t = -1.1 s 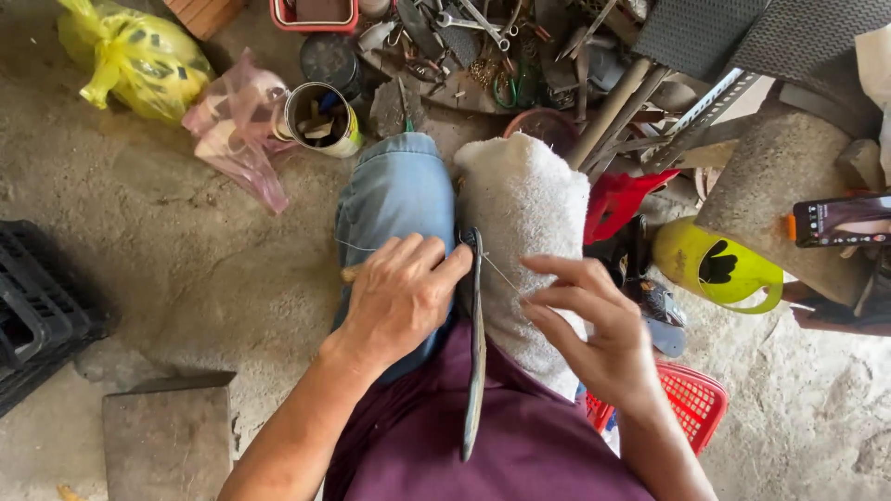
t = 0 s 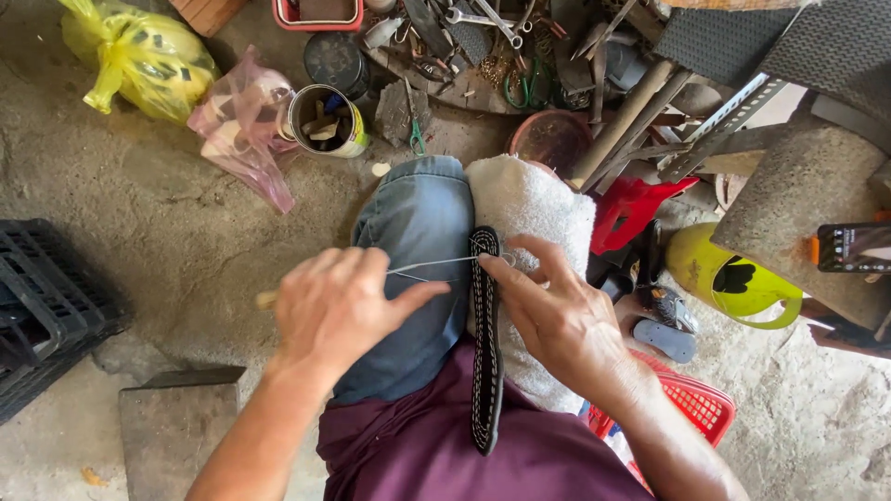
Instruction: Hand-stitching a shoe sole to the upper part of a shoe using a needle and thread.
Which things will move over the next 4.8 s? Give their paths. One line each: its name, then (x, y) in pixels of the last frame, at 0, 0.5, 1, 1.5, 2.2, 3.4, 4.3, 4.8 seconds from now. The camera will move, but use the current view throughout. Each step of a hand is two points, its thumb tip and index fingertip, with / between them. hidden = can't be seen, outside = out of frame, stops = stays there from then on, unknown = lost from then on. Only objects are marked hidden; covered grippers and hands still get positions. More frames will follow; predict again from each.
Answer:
black stitched shoe sole: (484, 338) (479, 332) (506, 323) (496, 337) (458, 336) (552, 333) (468, 345) (468, 345)
wooden-handled stitching awl: (327, 292) (386, 287) (432, 295) (396, 340) (387, 290) (385, 319) (252, 281) (404, 291)
white sewing thread: (432, 264) (465, 240) (371, 277) (420, 291) (481, 275) (472, 282) (450, 256) (466, 260)
left hand: (443, 293)/(376, 282) (454, 287)/(417, 285) (466, 271)/(467, 270) (445, 313)/(424, 339) (444, 256)/(419, 283) (433, 330)/(422, 347) (284, 270)/(280, 259) (441, 269)/(446, 260)
right hand: (509, 297)/(488, 264) (505, 382)/(510, 317) (527, 381)/(530, 311) (517, 370)/(505, 307) (477, 438)/(502, 351) (558, 357)/(593, 323) (623, 285)/(640, 271) (569, 271)/(576, 270)

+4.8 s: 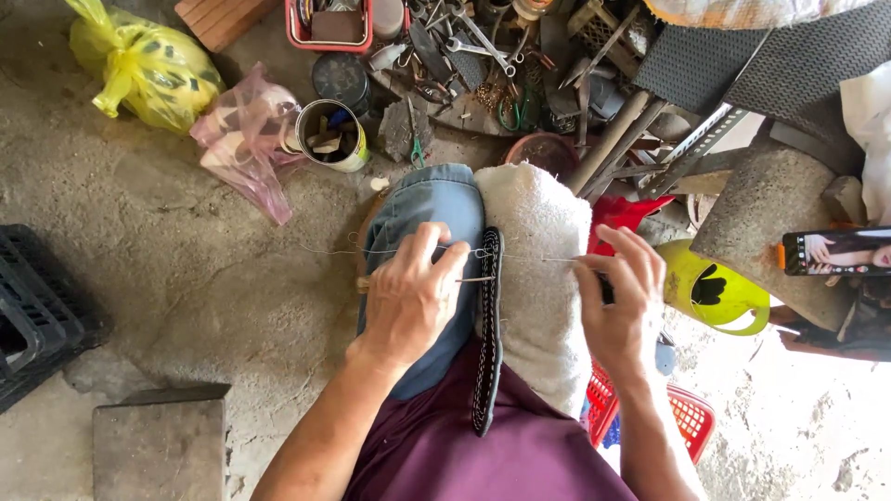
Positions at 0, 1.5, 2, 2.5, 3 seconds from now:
black stitched shoe sole: (489, 331) (573, 288) (580, 285) (596, 287) (630, 290)
wooden-handled stitching awl: (422, 283) (461, 271) (462, 265) (475, 287) (488, 297)
white sewing thread: (480, 253) (435, 254) (423, 250) (443, 259) (462, 249)
left hand: (457, 261)/(462, 253) (481, 252)/(487, 249) (482, 250)/(490, 248) (497, 272)/(511, 248) (498, 308)/(531, 267)
right hand: (574, 265)/(581, 264) (657, 365)/(587, 279) (646, 340)/(580, 306) (548, 289)/(560, 277) (598, 283)/(585, 308)

